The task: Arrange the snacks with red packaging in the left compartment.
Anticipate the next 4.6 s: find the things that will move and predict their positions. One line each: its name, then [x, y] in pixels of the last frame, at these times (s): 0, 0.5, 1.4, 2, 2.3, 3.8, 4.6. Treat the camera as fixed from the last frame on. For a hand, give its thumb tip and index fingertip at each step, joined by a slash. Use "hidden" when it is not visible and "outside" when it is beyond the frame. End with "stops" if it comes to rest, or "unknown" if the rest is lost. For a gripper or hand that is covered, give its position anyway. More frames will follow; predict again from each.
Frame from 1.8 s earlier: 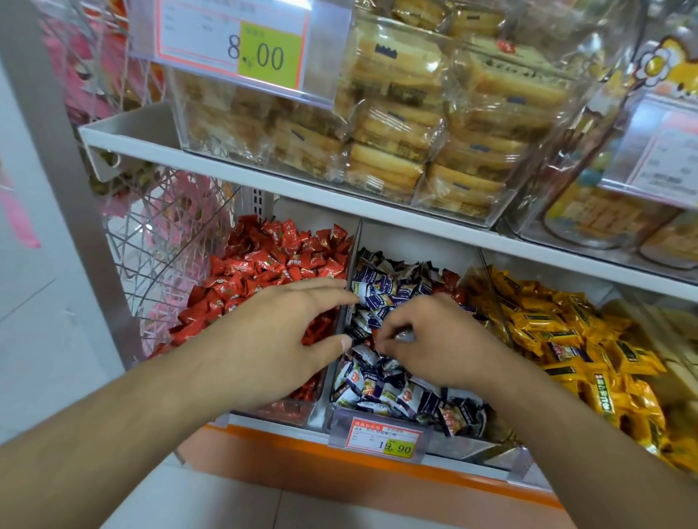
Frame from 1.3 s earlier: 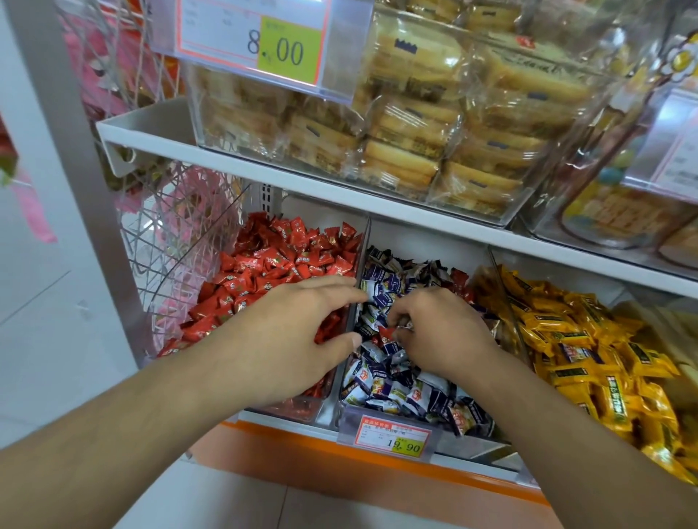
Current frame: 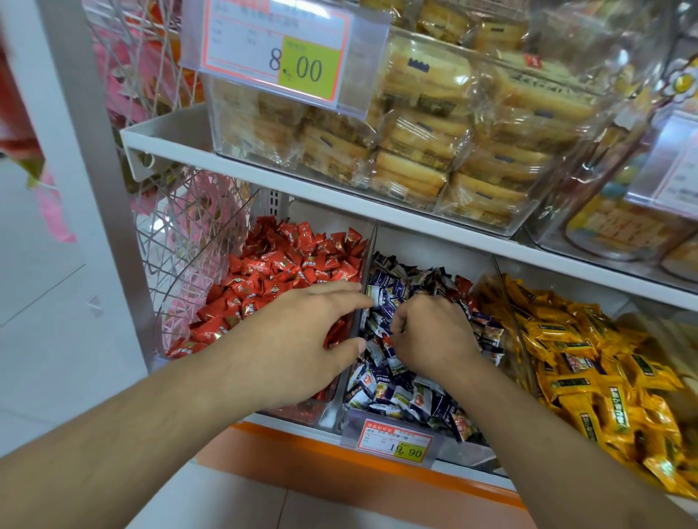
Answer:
red wrapped candy: [389, 338] [390, 333] [396, 324] [401, 316] [358, 299] hidden hidden
left hand: [368, 333]/[383, 283] [370, 332]/[383, 281] [375, 325]/[381, 280] [368, 315]/[373, 280] [358, 305]/[358, 295] [459, 385]/[459, 333] [452, 314]/[469, 303]
right hand: [404, 333]/[395, 340] [411, 327]/[411, 331] [379, 349]/[367, 331] [415, 306]/[411, 313] [392, 293]/[387, 296] [513, 369]/[505, 320] [521, 363]/[507, 333]

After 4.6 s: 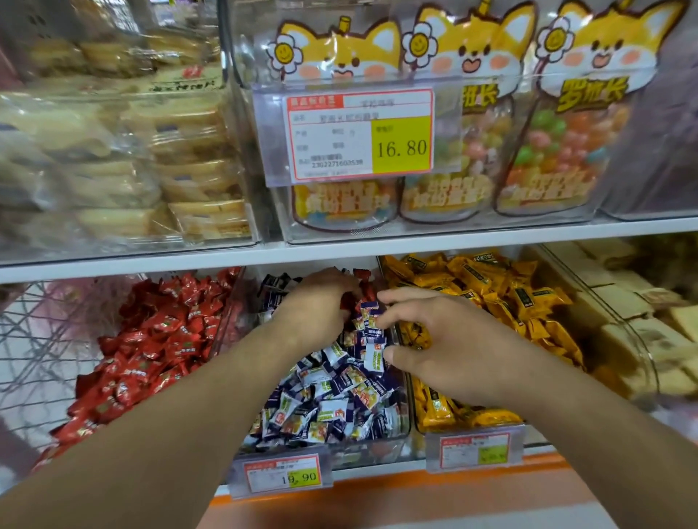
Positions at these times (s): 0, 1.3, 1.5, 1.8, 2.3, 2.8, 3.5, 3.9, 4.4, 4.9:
red wrapped candy: hidden [349, 298] [349, 295] [309, 292] [235, 339] hidden hidden hidden hidden hidden
left hand: [344, 312]/[360, 294] [237, 357]/[237, 304] [232, 361]/[234, 306] [221, 350]/[228, 307] [145, 327]/[148, 319] [173, 330]/[178, 293] [374, 327]/[374, 304] [305, 313]/[308, 298] [377, 339]/[370, 319] [340, 357]/[351, 355]
right hand: [385, 345]/[372, 318] [351, 307]/[341, 289] [359, 304]/[351, 301] [322, 289]/[314, 287] [229, 329]/[233, 323] [330, 297]/[315, 284] [381, 340]/[379, 289] stops

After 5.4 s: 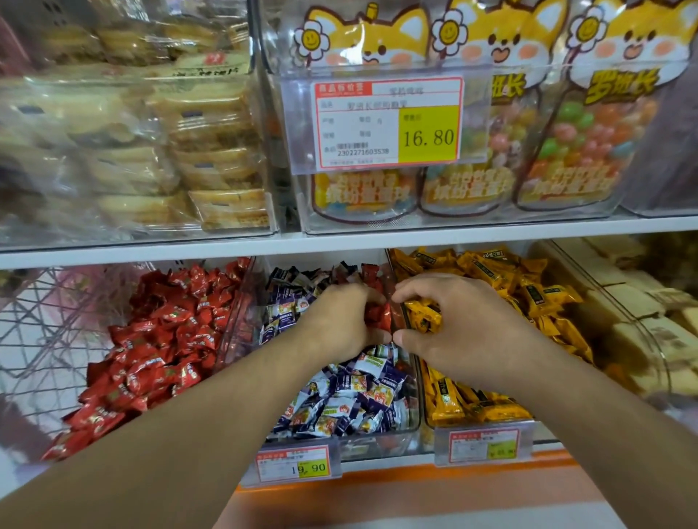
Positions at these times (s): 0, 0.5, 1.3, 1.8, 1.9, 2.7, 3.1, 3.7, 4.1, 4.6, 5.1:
red wrapped candy: hidden hidden hidden hidden hidden hidden [321, 331] [162, 315] hidden hidden hidden
left hand: [393, 334]/[389, 300] [372, 314]/[372, 300] [156, 330]/[166, 314] [132, 326]/[169, 299] [169, 326]/[196, 298] [347, 325]/[353, 322] [312, 329]/[324, 331] [181, 317]/[185, 287] [349, 301]/[359, 268] [342, 284]/[347, 274] [362, 304]/[364, 269]
right hand: [392, 330]/[389, 293] [389, 330]/[388, 293] [275, 312]/[286, 332] [306, 294]/[292, 285] [360, 300]/[341, 276] [393, 320]/[394, 280] stops

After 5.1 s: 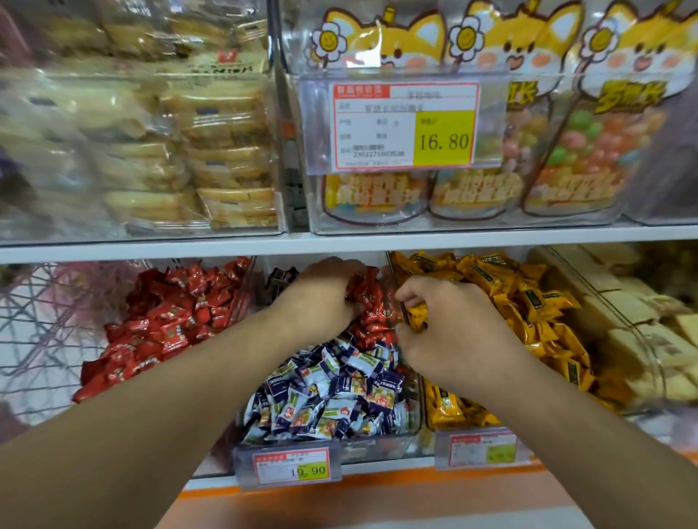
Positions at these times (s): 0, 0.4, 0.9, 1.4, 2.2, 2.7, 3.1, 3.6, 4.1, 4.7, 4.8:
handful of red wrapped candies: [363, 288] [373, 306] [346, 285] [322, 312] [129, 311] hidden hidden hidden hidden hidden hidden
handful of red wrapped candies: hidden hidden hidden hidden hidden [344, 317] [379, 325] [378, 302] [317, 320] [160, 324] hidden
left hand: [363, 306]/[365, 271] [378, 323]/[383, 295] [365, 290]/[364, 276] [341, 304]/[339, 287] [155, 305]/[147, 285] [310, 323]/[318, 290] [386, 344]/[377, 319] [383, 306]/[375, 285] [325, 328]/[325, 309] [125, 320]/[146, 293] [128, 317]/[149, 290]
right hand: [394, 318]/[394, 287] [397, 319]/[393, 296] [396, 320]/[393, 292] [323, 341]/[335, 281] [212, 312]/[204, 284] [393, 323]/[384, 289] [395, 321]/[392, 288] [397, 320]/[393, 285] [333, 330]/[320, 297] [184, 321]/[192, 275] [209, 328]/[205, 274]

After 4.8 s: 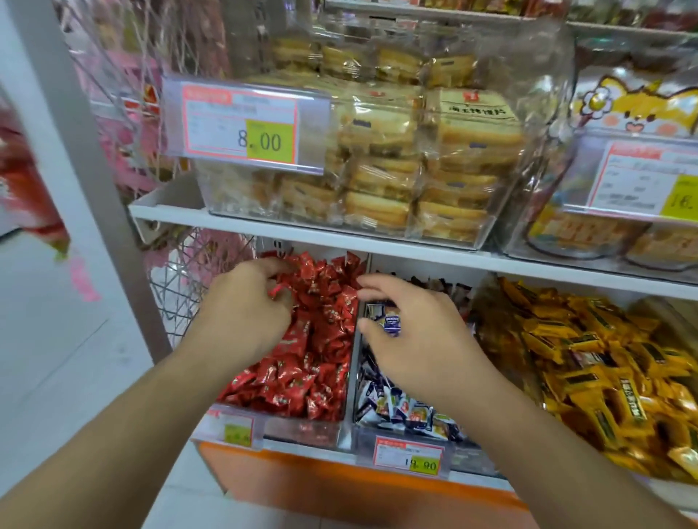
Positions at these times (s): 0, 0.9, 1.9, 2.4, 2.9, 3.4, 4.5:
handful of red wrapped candies: hidden [477, 339] [484, 324] [410, 326] [288, 301] hidden hidden
left hand: [284, 292]/[300, 271] [487, 362]/[478, 334] [475, 315]/[475, 312] [399, 323]/[400, 317] [275, 295]/[277, 289] [328, 310]/[352, 293] [448, 327]/[435, 335]
right hand: [362, 316]/[359, 268] [520, 347]/[516, 313] [517, 346]/[515, 307] [405, 338]/[405, 325] [333, 312]/[329, 265] [491, 325]/[474, 295] [526, 347]/[522, 318]

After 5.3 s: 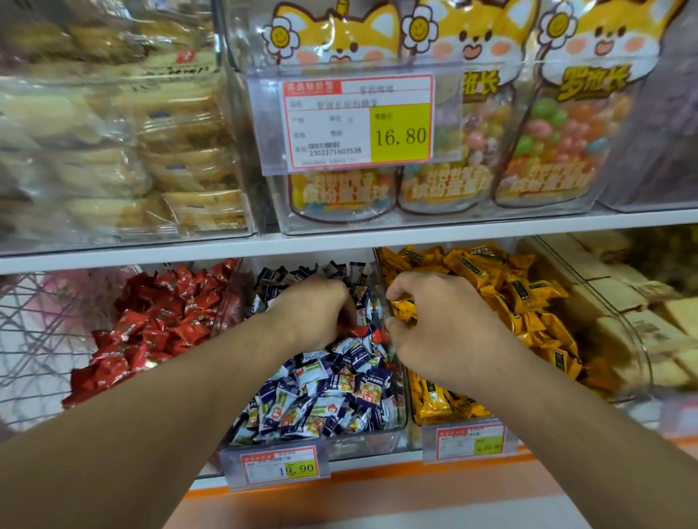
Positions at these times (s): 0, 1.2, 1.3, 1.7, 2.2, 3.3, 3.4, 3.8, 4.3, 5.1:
red wrapped candy: [358, 330] [260, 317] [246, 324] [121, 328] hidden hidden hidden hidden hidden hidden
red wrapped candy: hidden [320, 301] [311, 306] [233, 321] hidden hidden hidden hidden hidden hidden
red wrapped candy: hidden hidden hidden hidden hidden [321, 334] [323, 329] [206, 327] hidden hidden
left hand: [350, 329]/[357, 321] [292, 327]/[291, 299] [280, 334]/[275, 307] [162, 327]/[155, 307] [156, 319]/[175, 289] [314, 324]/[323, 326] [313, 314]/[319, 319] [189, 311]/[186, 301] [259, 330]/[271, 304] [309, 320]/[315, 316]
right hand: [384, 313]/[386, 289] [321, 307]/[318, 301] [313, 311]/[309, 307] [234, 327]/[234, 324] [330, 305]/[309, 286] [385, 315]/[377, 289] [384, 315]/[376, 289] [377, 327]/[369, 313] [378, 323]/[368, 305] [380, 321]/[377, 295]

